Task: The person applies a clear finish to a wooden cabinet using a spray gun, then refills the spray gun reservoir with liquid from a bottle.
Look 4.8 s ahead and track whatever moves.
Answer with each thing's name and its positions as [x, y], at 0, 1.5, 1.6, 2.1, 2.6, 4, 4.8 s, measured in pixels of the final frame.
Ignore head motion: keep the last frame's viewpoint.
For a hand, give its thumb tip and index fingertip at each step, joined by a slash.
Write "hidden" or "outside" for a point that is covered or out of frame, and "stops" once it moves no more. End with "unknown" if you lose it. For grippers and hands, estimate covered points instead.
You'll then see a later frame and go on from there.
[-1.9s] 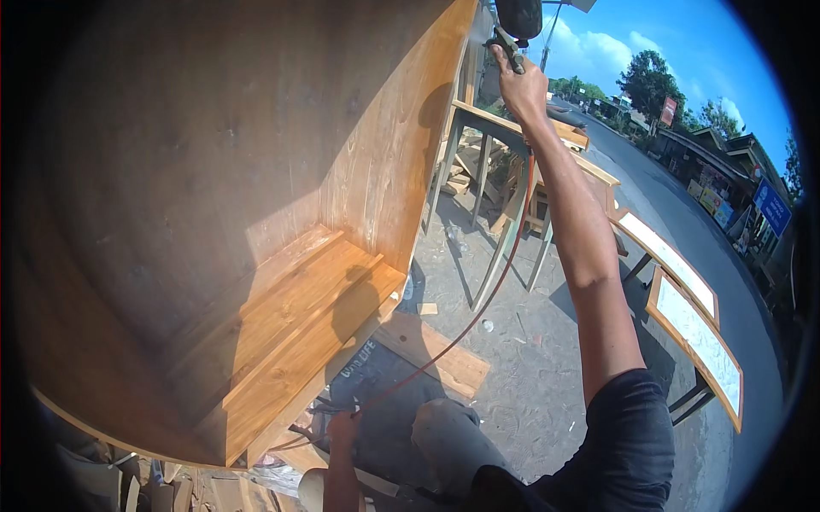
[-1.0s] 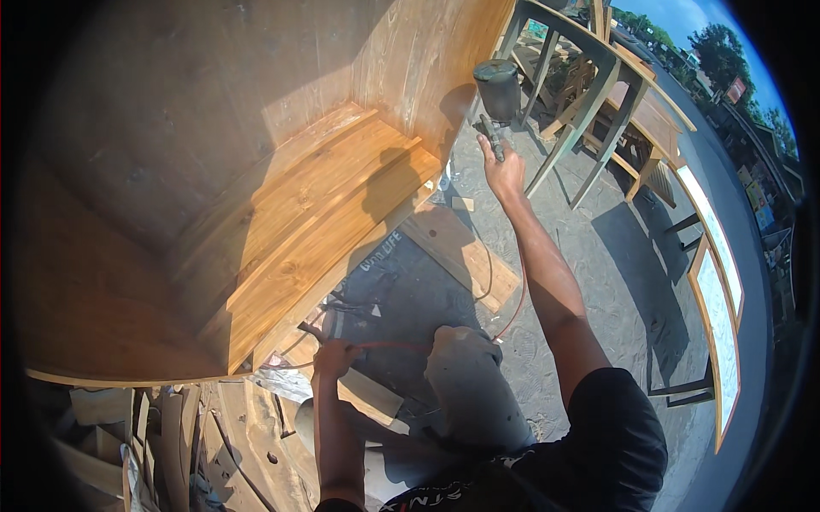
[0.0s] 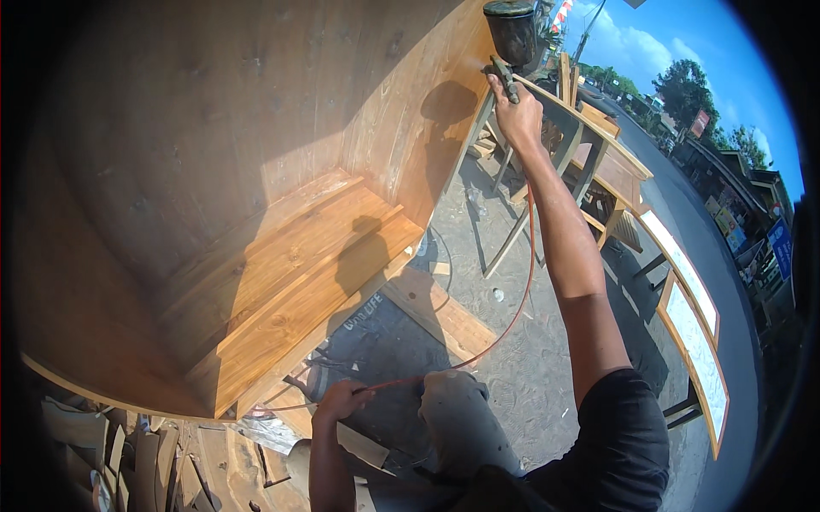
spray gun with paint cup: [511, 49] [504, 23] [495, 41] [463, 115] [438, 175] outside outside
red air hose: [505, 333] [490, 311] [491, 318] [485, 339] [473, 354] [482, 293] [478, 263]
left hand: [372, 395]/[368, 397] [370, 393]/[365, 396] [368, 395]/[364, 400] [365, 402]/[362, 403] [365, 412]/[361, 412] [376, 376]/[373, 373] [372, 367]/[367, 363]
right hand: [490, 80]/[505, 93] [484, 47]/[499, 64] [475, 67]/[490, 83] [448, 143]/[461, 150] [425, 200]/[439, 203] [470, 10]/[488, 29] outside

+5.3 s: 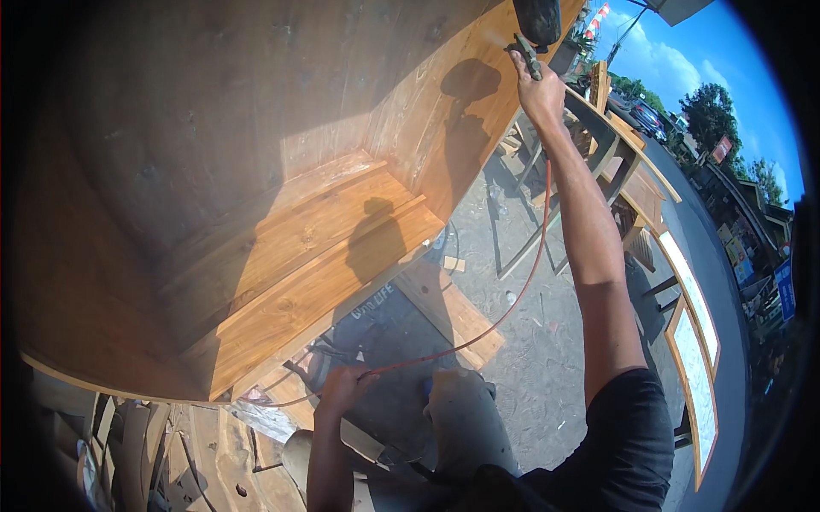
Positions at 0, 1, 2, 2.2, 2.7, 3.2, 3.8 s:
spray gun with paint cup: [534, 35] [441, 180] outside outside outside [512, 5] [461, 106]
red air hose: [507, 312] [472, 353] [511, 279] [515, 259] [506, 245] [499, 286] [482, 327]
left hand: [377, 378]/[372, 378] [372, 399]/[367, 398] [383, 368]/[379, 364] [383, 364]/[378, 359] [381, 359]/[376, 356] [381, 373]/[378, 368] [379, 390]/[374, 389]
right hand: [512, 55]/[527, 76] [427, 203]/[440, 211] outside/[527, 20] outside outside [490, 24]/[505, 42] [444, 132]/[458, 145]

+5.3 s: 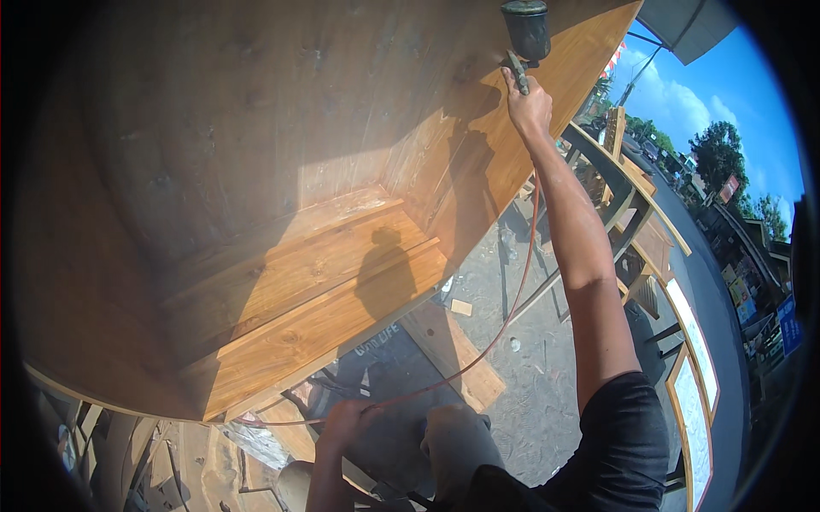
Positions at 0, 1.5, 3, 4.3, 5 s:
spray gun with paint cup: [525, 45] [493, 81] [450, 230] [610, 84] [640, 52]
red air hose: [502, 329] [494, 346] [486, 421] [537, 377] [533, 354]
left hand: [382, 412]/[378, 408] [375, 414]/[372, 409] [377, 433]/[375, 429] [383, 415]/[377, 411] [381, 407]/[375, 404]
right hand: [505, 71]/[518, 91] [474, 103]/[487, 122] [437, 255]/[445, 262] [588, 111]/[593, 120] [616, 69]/[621, 86]

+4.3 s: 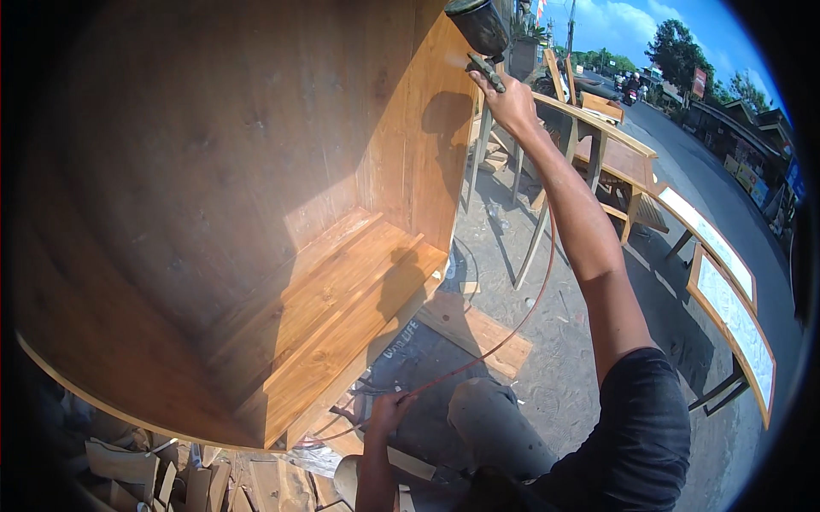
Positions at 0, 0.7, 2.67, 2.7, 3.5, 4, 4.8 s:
spray gun with paint cup: [483, 42] outside [514, 166] [513, 170] [484, 243] [471, 266] [550, 66]
red air hose: [525, 317] [510, 298] [507, 352] [507, 353] [494, 388] [499, 402] [567, 328]
left hand: [416, 399]/[411, 398] [411, 392]/[407, 392] [377, 434]/[372, 435] [377, 434]/[372, 436] [367, 439]/[367, 439] [366, 439]/[368, 439] outside
right hand: [472, 75]/[487, 78] [478, 28]/[497, 38] [504, 186]/[504, 205] [502, 191]/[502, 211] [476, 260]/[478, 272] [462, 282]/[470, 290] [547, 88]/[546, 108]

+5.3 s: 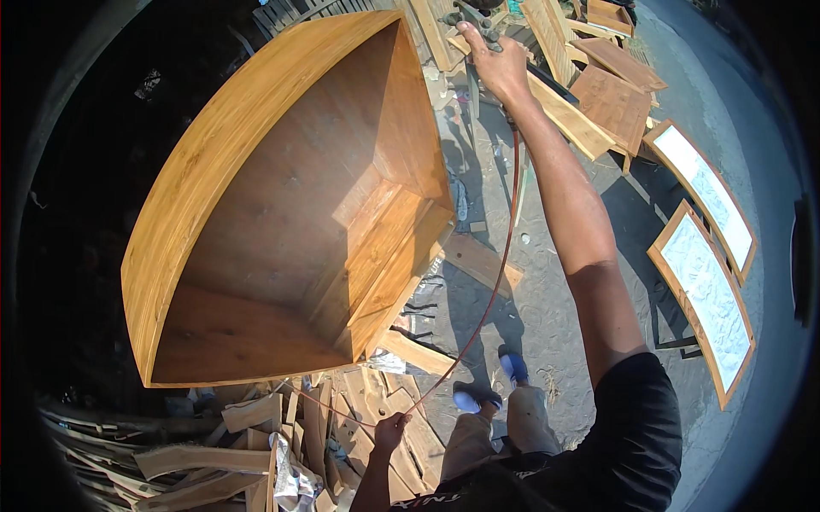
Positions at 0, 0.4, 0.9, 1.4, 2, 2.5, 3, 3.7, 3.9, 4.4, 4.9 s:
spray gun with paint cup: [478, 19] [477, 14] [379, 32] [206, 189] [123, 373] [116, 283] [246, 71] [92, 340] [82, 335] [84, 291] [91, 393]
red air hose: [479, 326] [507, 317] [481, 328] [430, 399] [386, 446] [401, 447] [437, 403] [365, 400] [336, 406] [362, 432] [348, 442]
left hand: [409, 418]/[406, 417] [395, 421]/[390, 425] [395, 427]/[391, 431] [387, 452]/[387, 453] [379, 461]/[381, 462] [375, 461]/[377, 461] [374, 437]/[376, 436] [373, 438]/[376, 441] [368, 447]/[371, 449] stops
right hand: [459, 28]/[471, 49] [462, 41]/[477, 68] [384, 82]/[400, 88] [245, 259]/[268, 238] [167, 419]/[185, 390] [134, 332]/[178, 303] [242, 115]/[301, 93] [100, 362]/[130, 335] [86, 358]/[110, 330] [88, 312]/[116, 282] [98, 410]/[119, 393]

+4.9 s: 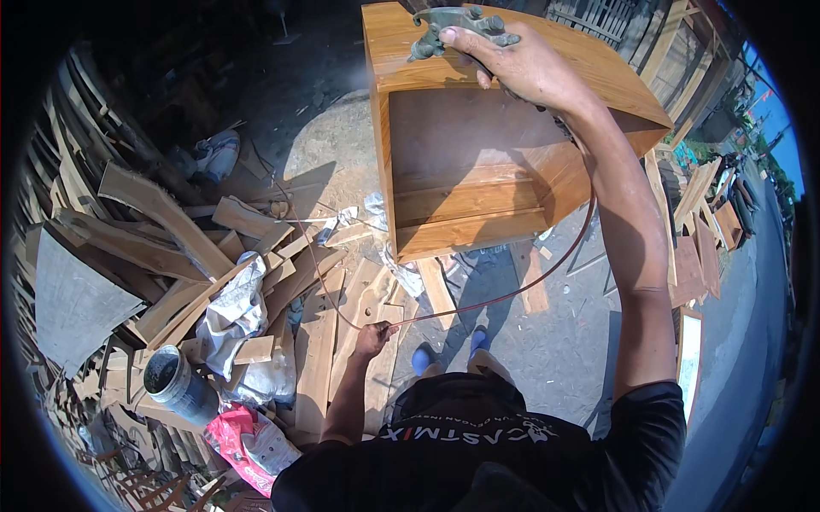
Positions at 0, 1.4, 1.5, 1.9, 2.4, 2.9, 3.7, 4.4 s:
spray gun with paint cup: [451, 26] [559, 228] [571, 218] [584, 174] [606, 108] [615, 110] [600, 79] [575, 113]
red air hose: [519, 291] [474, 332] [484, 327] [525, 284] [539, 222] [535, 205] [537, 199] [521, 222]
left hand: [397, 329]/[391, 332] [380, 347]/[374, 352] [388, 341]/[381, 347] [425, 302]/[417, 307] [459, 249]/[458, 248] [477, 241]/[475, 238] [475, 252]/[474, 251] [456, 255]/[454, 254]
right hand: [442, 38]/[469, 69] [543, 252]/[545, 252] [554, 239]/[556, 241] [569, 188]/[569, 193] [591, 112]/[590, 120] [600, 111]/[603, 119] [586, 83]/[592, 89] [562, 122]/[568, 128]

